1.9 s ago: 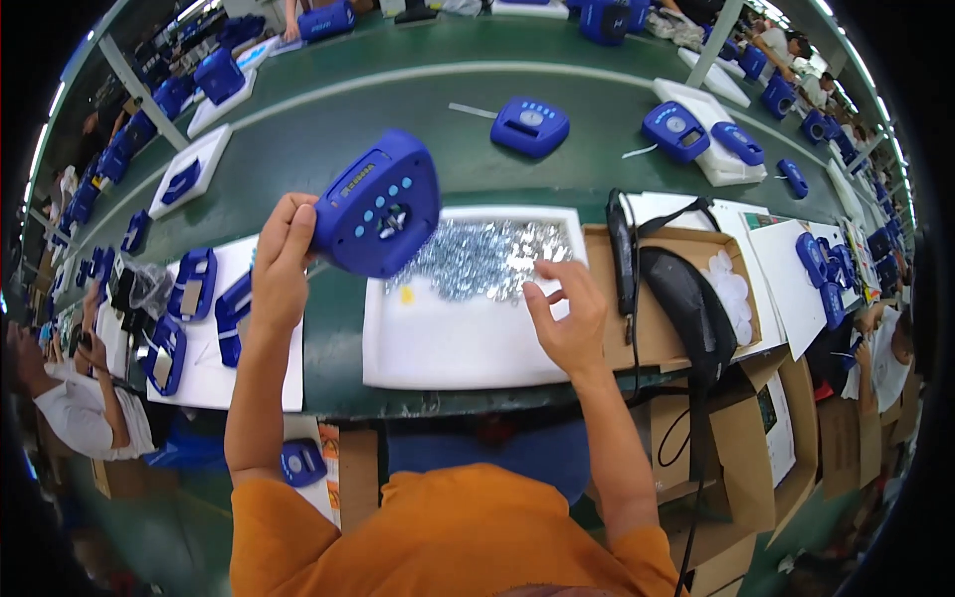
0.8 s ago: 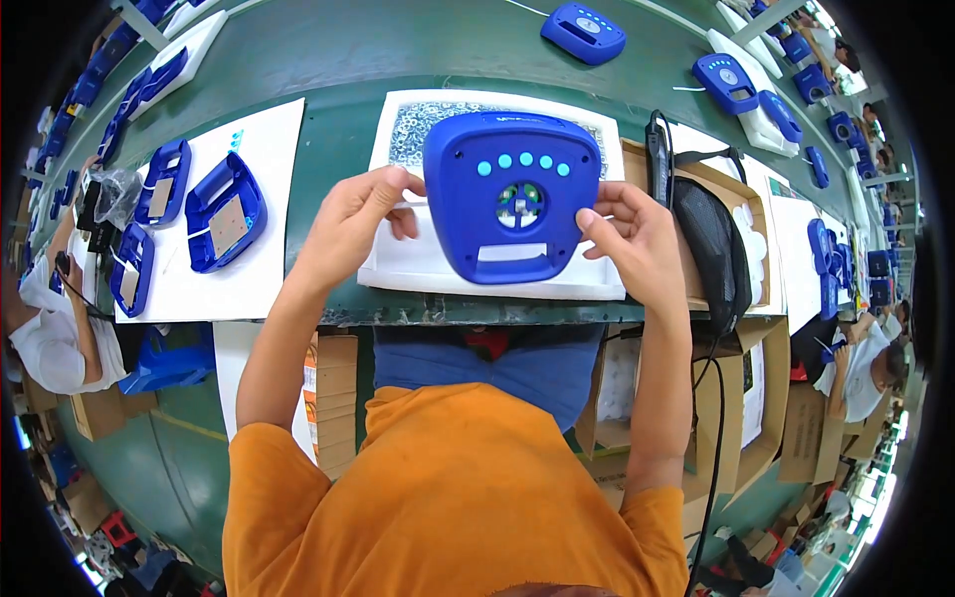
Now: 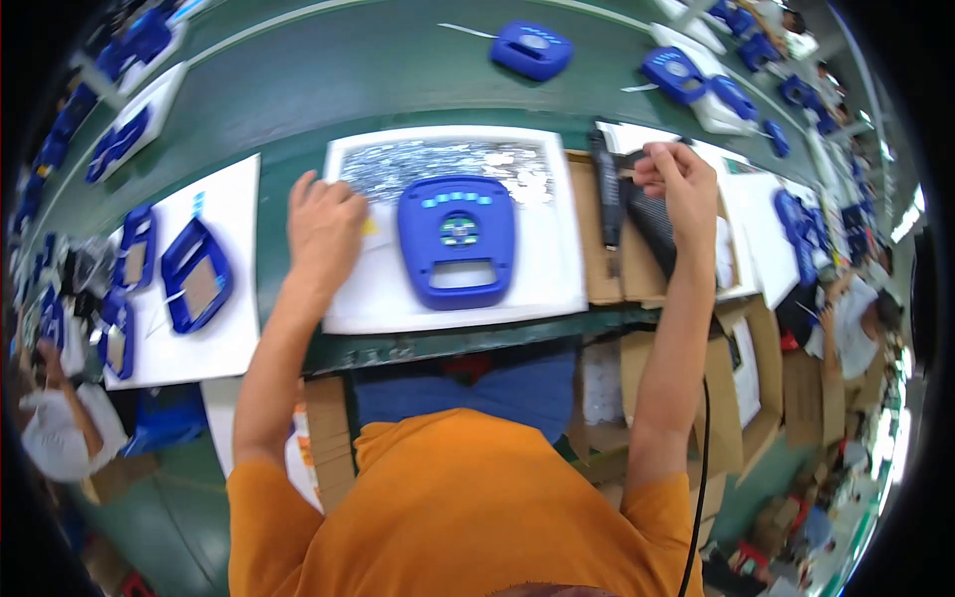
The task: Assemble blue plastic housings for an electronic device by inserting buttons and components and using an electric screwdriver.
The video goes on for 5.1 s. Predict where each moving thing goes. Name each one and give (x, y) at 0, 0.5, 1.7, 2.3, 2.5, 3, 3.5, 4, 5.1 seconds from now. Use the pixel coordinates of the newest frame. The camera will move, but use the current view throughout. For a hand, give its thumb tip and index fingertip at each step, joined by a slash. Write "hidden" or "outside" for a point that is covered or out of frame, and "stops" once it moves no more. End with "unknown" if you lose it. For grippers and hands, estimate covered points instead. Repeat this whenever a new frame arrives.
translucent white plastic disc: hidden hidden (515, 209) (460, 231) stops
small metal nut: hidden hidden (407, 231) (379, 241) (375, 242) (378, 243) (403, 239) (430, 224) (461, 232)
left hand: (360, 208)/(361, 207) (356, 205)/(358, 206) (399, 233)/(399, 232) (373, 243)/(372, 243) (366, 245)/(367, 245) (368, 247)/(369, 245) (392, 241)/(393, 238) (420, 226)/(423, 223) (447, 263)/(441, 232)
right hand: (651, 146)/(641, 154) (700, 195)/(704, 191) (527, 201)/(529, 194) (535, 188)/(538, 186) (539, 206)/(542, 204) (532, 204)/(534, 200) (504, 217)/(505, 212) (482, 244)/(475, 233) (474, 280)/(469, 251)

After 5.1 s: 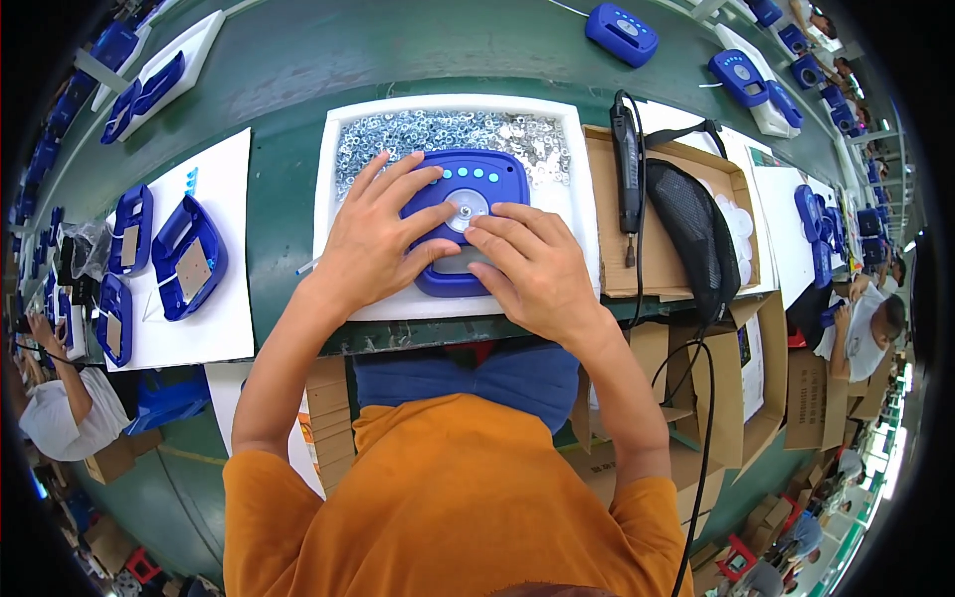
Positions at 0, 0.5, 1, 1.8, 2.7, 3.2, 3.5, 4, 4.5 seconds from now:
black electric screwdriver: (627, 169) (627, 169) (627, 169) (627, 169) (627, 169) (620, 139) (644, 158) (656, 179) (497, 144)
right hand: (479, 263)/(475, 233) (480, 259)/(479, 221) (460, 281)/(479, 224) (459, 294)/(474, 237) (467, 284)/(481, 233) (604, 167)/(635, 149) (636, 157)/(660, 148) (657, 142)/(658, 117) (443, 132)/(476, 124)

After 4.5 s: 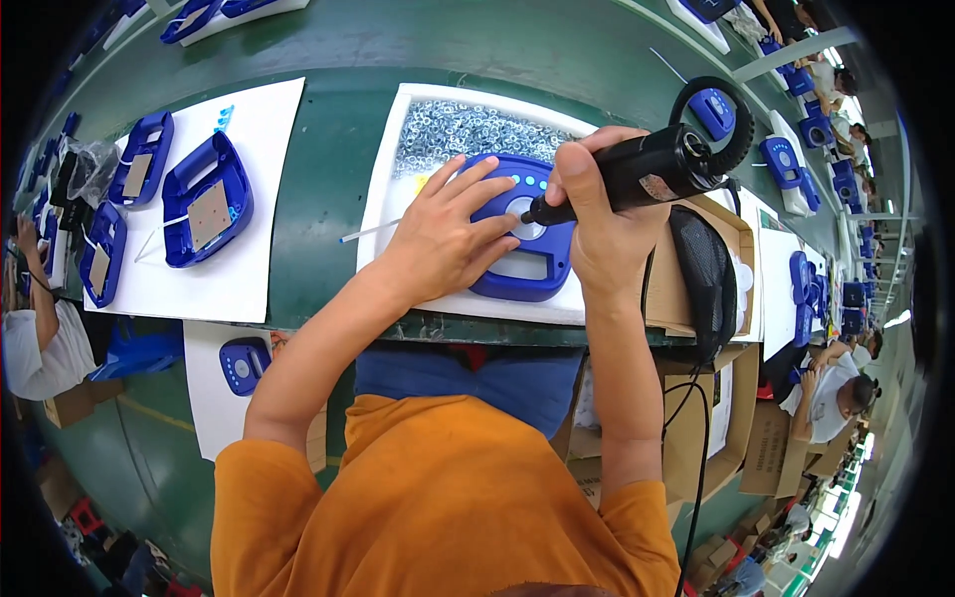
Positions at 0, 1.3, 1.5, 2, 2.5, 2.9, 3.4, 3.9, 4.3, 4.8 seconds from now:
blue plastic housing: (519, 227) (523, 228) (525, 227) (545, 226) (601, 50) (629, 62) stops
blue plastic housing: (248, 6) (248, 6) (248, 6) (248, 6) (248, 6) (248, 6) outside (513, 107) (519, 276) (547, 210)
black electric screwdriver: (627, 176) (664, 202) (669, 179) (671, 205) stops
translucent white plastic disc: (524, 218) (534, 219) (536, 220) (555, 215) (609, 44) (635, 55) stops
left hand: (511, 244)/(511, 225) (502, 235)/(508, 216) (498, 247)/(501, 230) (495, 294)/(491, 269) (563, 67)/(563, 39) (362, 1)/outside outside (370, 109)/(374, 102) (410, 235)/(410, 224) (419, 182)/(422, 200)
right hand: (560, 144)/(584, 146) (653, 181)/(680, 180) (643, 180)/(660, 178) (620, 215)/(620, 215) (595, 219)/(596, 227) (575, 224)/(580, 231) (555, 229)/(560, 235) (552, 228)/(574, 200) (533, 301)/(568, 237) (592, 224)/(583, 220)

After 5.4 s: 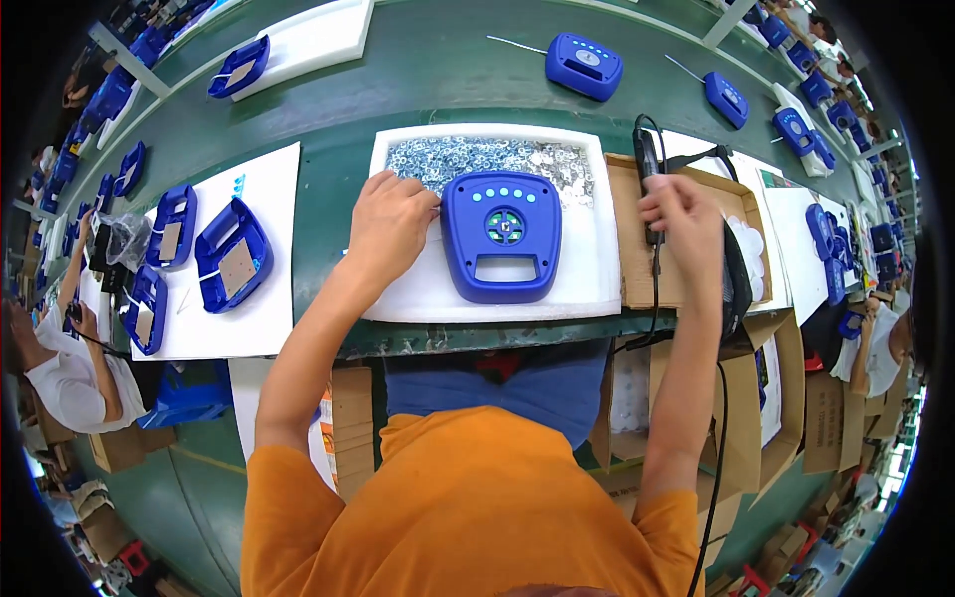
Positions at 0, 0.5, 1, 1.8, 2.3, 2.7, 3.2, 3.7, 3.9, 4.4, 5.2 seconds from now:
translucent white plastic disc: hidden hidden hidden (740, 221) (666, 192) (504, 224) stops
small metal nut: hidden hidden hidden (433, 215) (446, 226) (448, 233) (451, 233) (451, 232) (452, 231) (452, 232) (499, 215)
left hand: (428, 210)/(429, 205) (405, 199)/(407, 200) (391, 206)/(398, 201) (423, 215)/(423, 211) (435, 231)/(434, 227) (438, 237)/(438, 231) (439, 238)/(441, 231) (439, 238)/(441, 231) (440, 238)/(442, 232) (441, 236)/(442, 229) (487, 219)/(489, 210)
right hand: (656, 179)/(645, 188) (752, 209)/(753, 208) (751, 230)/(763, 234) (742, 224)/(747, 222) (675, 208)/(681, 200) (521, 244)/(517, 237) (564, 219)/(564, 213) (569, 214)/(573, 209) (571, 212)/(575, 209) (579, 205)/(580, 203) (525, 232)/(523, 221)

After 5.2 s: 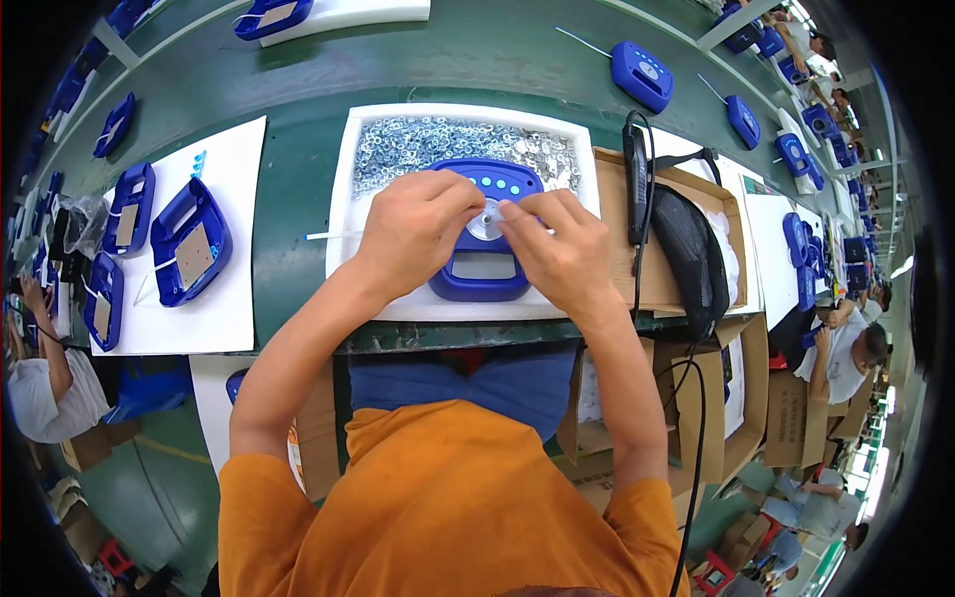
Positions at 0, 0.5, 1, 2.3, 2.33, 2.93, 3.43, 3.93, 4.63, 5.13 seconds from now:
black electric screwdriver: (637, 185) (637, 185) (637, 185) (637, 185) (637, 185) (635, 173) (700, 172) (627, 184) (554, 152) (565, 148)
left hand: (468, 209)/(472, 199) (470, 224)/(481, 218) (471, 260)/(467, 223) (472, 265)/(470, 223) (472, 266)/(471, 224) (466, 257)/(466, 232) (474, 247)/(473, 226) stops
right hand: (508, 225)/(509, 213) (525, 245)/(528, 240) (496, 268)/(500, 234) (474, 297)/(494, 248) (474, 298)/(493, 248) (614, 182)/(637, 167) (702, 149)/(701, 150) (599, 133)/(608, 133) (482, 138)/(514, 139) (494, 137)/(520, 117)

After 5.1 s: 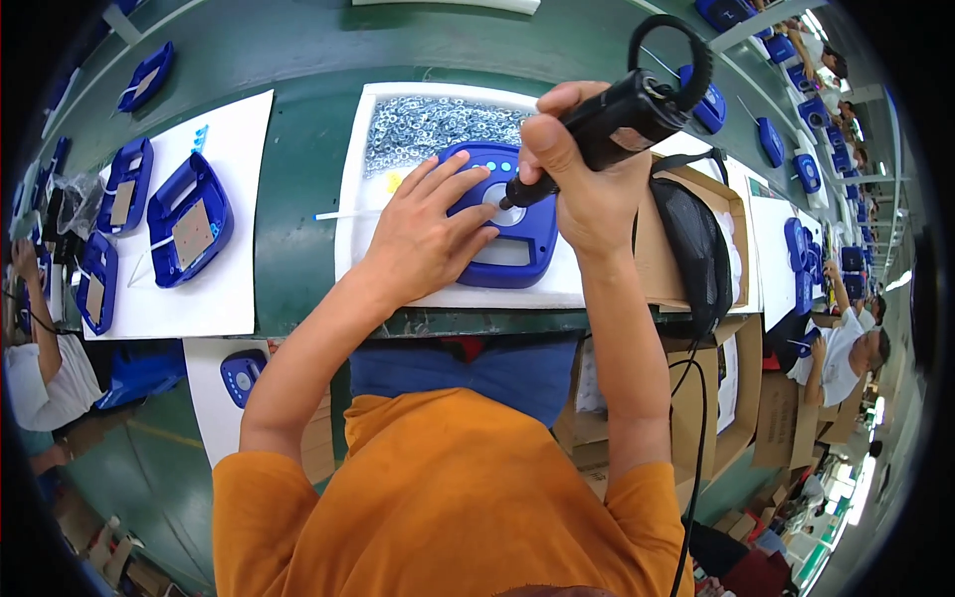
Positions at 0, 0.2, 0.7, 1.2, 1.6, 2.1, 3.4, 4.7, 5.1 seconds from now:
blue plastic housing: (497, 215) (500, 214) (506, 218) (543, 191) (590, 10) (677, 52) stops
blue plastic housing: outside outside outside outside outside outside (511, 220) (486, 216) (486, 216)
black electric screwdriver: (597, 140) (679, 135) (640, 187) (654, 186) stops
translucent white plastic disc: (503, 204) (503, 205) (501, 206) (497, 176) (565, 6) hidden hidden hidden hidden
small metal nut: (503, 206) (503, 206) (503, 206) (510, 175) (568, 5) hidden hidden hidden hidden
left hand: (489, 234)/(489, 214) (486, 232)/(490, 211) (483, 232)/(486, 211) (466, 268)/(466, 241) (539, 45)/(531, 12) outside (350, 160)/(415, 195) (376, 162)/(381, 160) (398, 153)/(395, 155)
right hand: (526, 122)/(550, 104) (694, 107)/(679, 86) (628, 164)/(653, 169) (594, 177)/(600, 171) (574, 185)/(579, 178) (551, 190)/(555, 185) (575, 216)/(566, 200) (730, 216)/(731, 216) (722, 212)/(727, 212)

